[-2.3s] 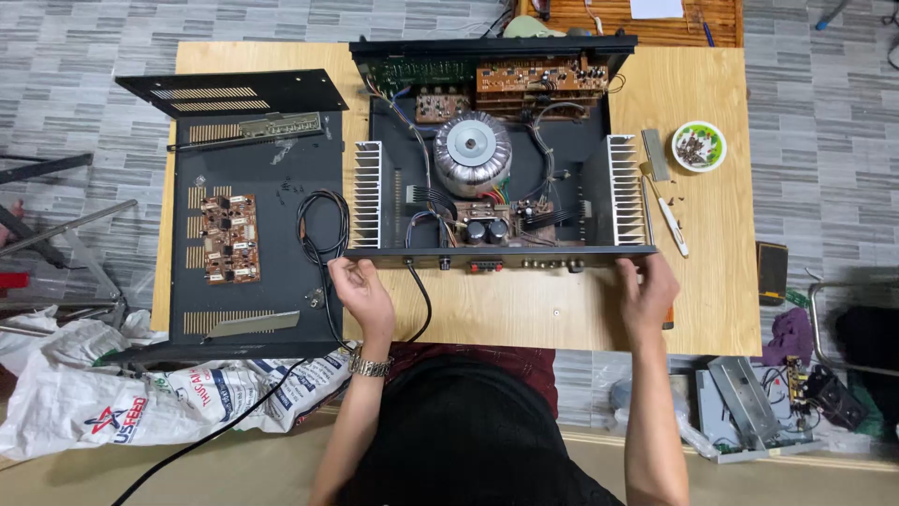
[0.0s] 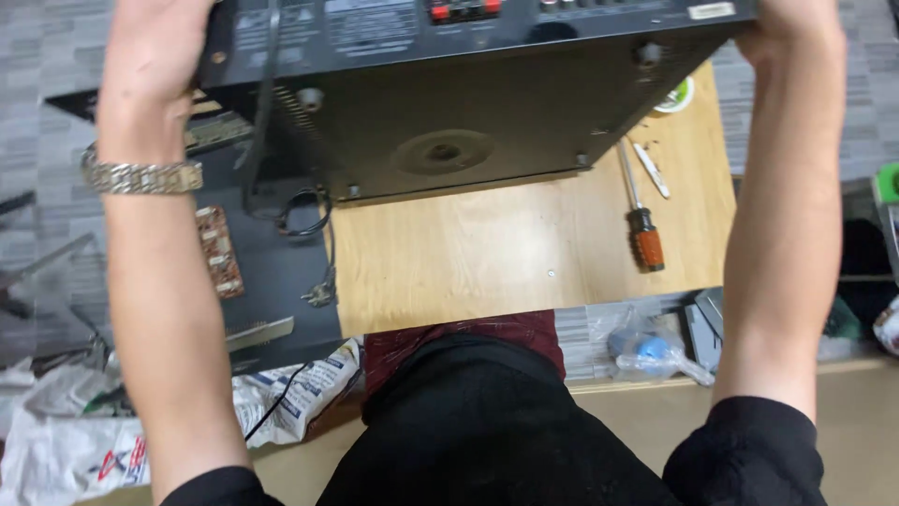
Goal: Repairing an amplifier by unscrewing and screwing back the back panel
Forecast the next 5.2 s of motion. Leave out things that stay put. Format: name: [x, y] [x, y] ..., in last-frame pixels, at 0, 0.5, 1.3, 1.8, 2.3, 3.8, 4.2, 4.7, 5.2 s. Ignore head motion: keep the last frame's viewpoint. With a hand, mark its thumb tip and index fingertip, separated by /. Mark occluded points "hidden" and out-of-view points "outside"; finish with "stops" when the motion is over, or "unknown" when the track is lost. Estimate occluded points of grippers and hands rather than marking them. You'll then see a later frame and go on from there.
orange-handled screwdriver: [638, 211] [638, 211] [638, 211] [638, 211] [637, 214] [576, 306] [545, 311] [545, 310] [540, 320]
left hand: outside [130, 4]/[130, 17] [454, 306]/[455, 304] [478, 333]/[486, 328] [462, 328]/[464, 329] [413, 268]/[404, 265] [390, 284]/[388, 276] [395, 279]/[383, 269] [389, 281]/[371, 272]

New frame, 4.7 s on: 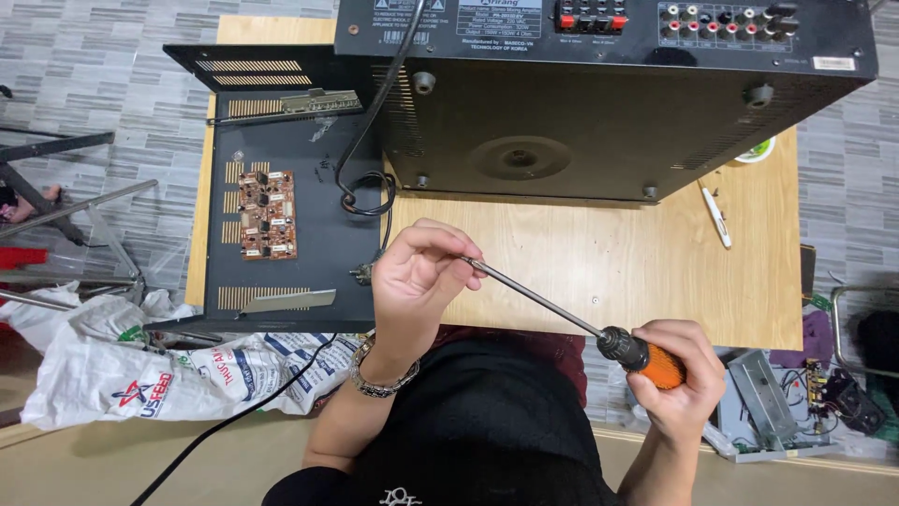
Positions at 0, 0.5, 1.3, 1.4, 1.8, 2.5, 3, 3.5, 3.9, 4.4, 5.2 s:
orange-handled screwdriver: [593, 330] [587, 339] [557, 331] [555, 330] [553, 331] [649, 316] [728, 303] [736, 288] [738, 286] stops
small dark screw: [468, 259] [456, 263] [440, 245] [443, 241] [441, 219] [620, 149] [746, 132] [750, 128] [751, 125] [753, 123] [737, 127]
left hand: [471, 262]/[462, 250] [460, 265]/[445, 252] [446, 248]/[455, 247] [443, 243]/[451, 243] [437, 220]/[449, 222] [627, 206]/[618, 140] [742, 202]/[745, 134] [748, 189]/[751, 132] [747, 187]/[750, 130] [749, 184]/[752, 128] [739, 228]/[763, 219]
right hand: [632, 373]/[640, 335] [624, 375]/[635, 343] [608, 378]/[609, 345] [606, 385]/[605, 348] [595, 415]/[604, 383] [644, 401]/[667, 394] [706, 376]/[726, 372] [712, 358]/[732, 353] [713, 357]/[735, 351] [716, 353]/[737, 347] [722, 356]/[744, 350]

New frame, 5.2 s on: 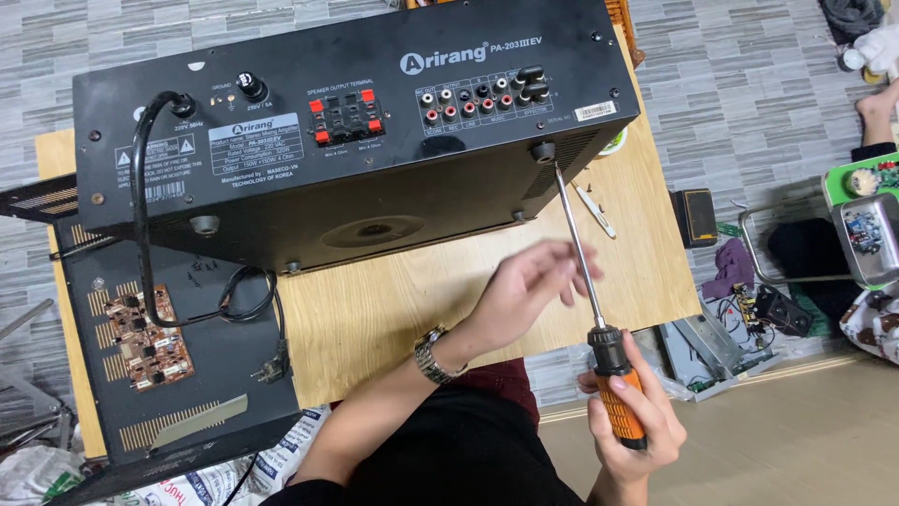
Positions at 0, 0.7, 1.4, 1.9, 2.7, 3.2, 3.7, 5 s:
orange-handled screwdriver: [597, 315] [597, 311] [596, 316] [593, 314] [597, 314] [597, 315] [597, 316] [547, 322]
small dark screw: [555, 163] [556, 160] [556, 162] [555, 160] [557, 161] [556, 162] [557, 166] [501, 190]
left hand: [574, 270]/[595, 253] [596, 361]/[605, 327] [612, 357]/[625, 326] [616, 359]/[610, 333] [605, 342]/[625, 327] [588, 311]/[610, 306] [547, 188]/[590, 181] [488, 197]/[526, 191]
right hand: [597, 390]/[613, 381] [594, 398]/[624, 374] [589, 395]/[630, 377] [577, 400]/[629, 374] [600, 389]/[622, 375] [600, 391]/[621, 376] [602, 395]/[623, 380] [546, 395]/[571, 386]

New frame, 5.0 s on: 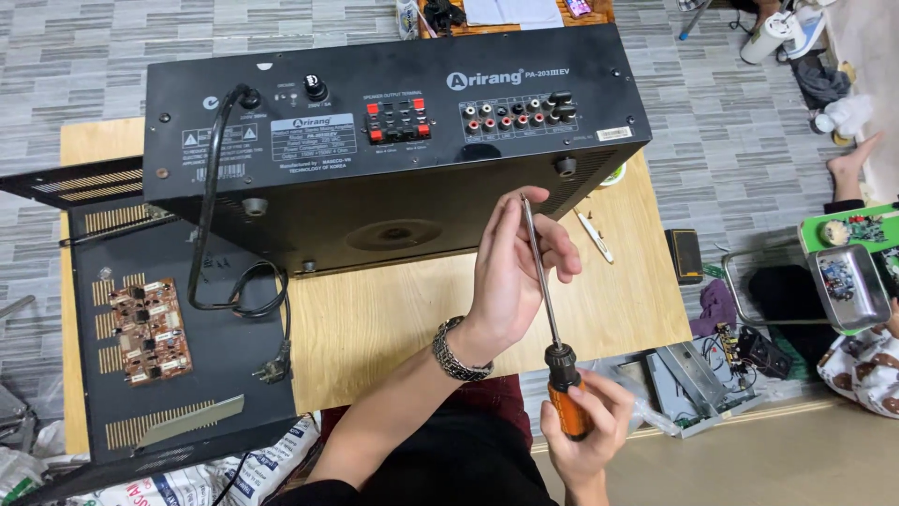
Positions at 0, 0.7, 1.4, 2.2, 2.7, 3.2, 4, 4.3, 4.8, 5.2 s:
orange-handled screwdriver: [553, 330] [551, 341] [598, 324] [602, 322] stops
small dark screw: [524, 198] [532, 207] [574, 188] [572, 185] stops
left hand: [512, 203]/[546, 200] [527, 205]/[546, 216] [574, 204]/[592, 196] [572, 200]/[590, 190] [572, 200]/[591, 190] [573, 200]/[590, 191] [572, 198]/[602, 191] [568, 188]/[606, 184] [573, 186]/[612, 184] [607, 334]/[638, 309]
right hand: [550, 401]/[575, 391] [542, 405]/[569, 400] [595, 389]/[617, 383] [601, 385]/[620, 379] [603, 383]/[622, 379] [604, 383]/[624, 379] [605, 384]/[630, 378] stops

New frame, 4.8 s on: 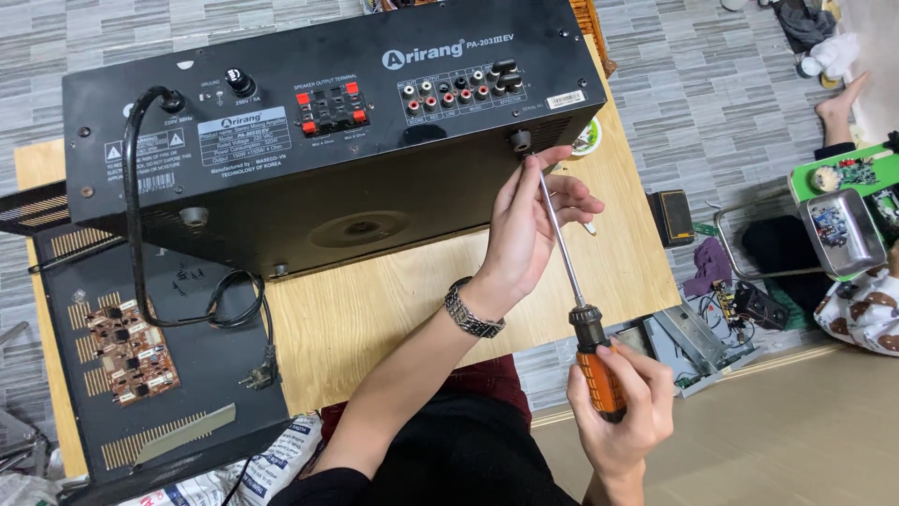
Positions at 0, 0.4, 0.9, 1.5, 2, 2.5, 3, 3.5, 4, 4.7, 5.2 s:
left hand: [533, 159]/[573, 152] [578, 311]/[608, 282] [586, 323]/[598, 293] [585, 338]/[601, 298] [573, 332]/[603, 285] [586, 319]/[597, 291] [593, 318]/[599, 295] [575, 334]/[611, 297] [574, 340]/[611, 295] [578, 331]/[613, 301] [574, 317]/[572, 299]
right hand: [580, 360]/[606, 351] [584, 364]/[612, 355] [574, 370]/[600, 359] [564, 371]/[607, 354] [567, 373]/[618, 359] [569, 372]/[593, 363] [563, 374]/[600, 368] [560, 380]/[604, 359] [573, 364]/[602, 365] [558, 377]/[607, 372] [564, 372]/[576, 361]

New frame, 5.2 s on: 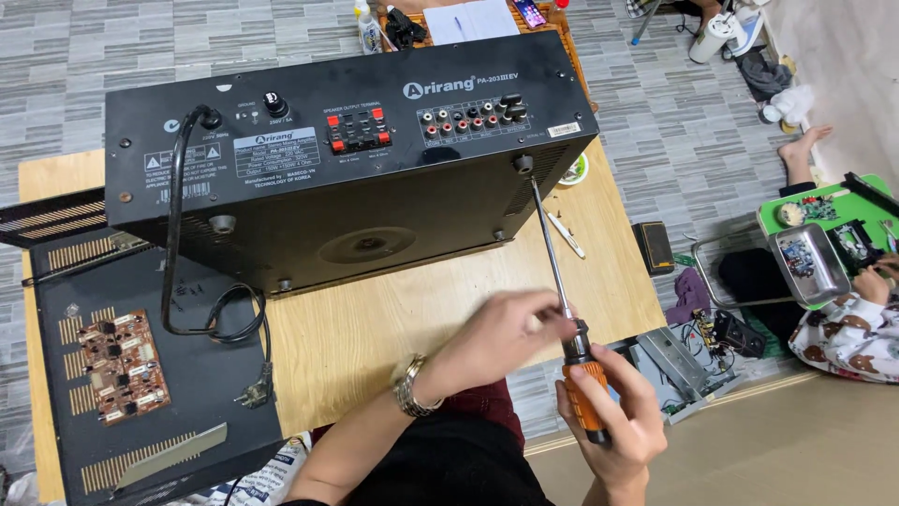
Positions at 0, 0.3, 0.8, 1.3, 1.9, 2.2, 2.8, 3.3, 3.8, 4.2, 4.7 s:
left hand: [576, 325]/[573, 311] [536, 219]/[537, 157] [564, 198]/[540, 146] [541, 187]/[539, 149] [537, 179]/[544, 149] [528, 173]/[543, 146] [537, 173]/[544, 147] [530, 173]/[544, 145] [531, 176]/[543, 149] [535, 174]/[546, 151] [544, 186]/[553, 165]
right hand: [565, 381]/[578, 370] [562, 381]/[576, 372] [561, 380]/[593, 373] [558, 383]/[588, 368] [563, 383]/[602, 365] [593, 380]/[615, 354] [572, 373]/[600, 359] [561, 386]/[598, 358] [573, 384]/[608, 357] [567, 383]/[587, 366] [572, 386]/[608, 374]

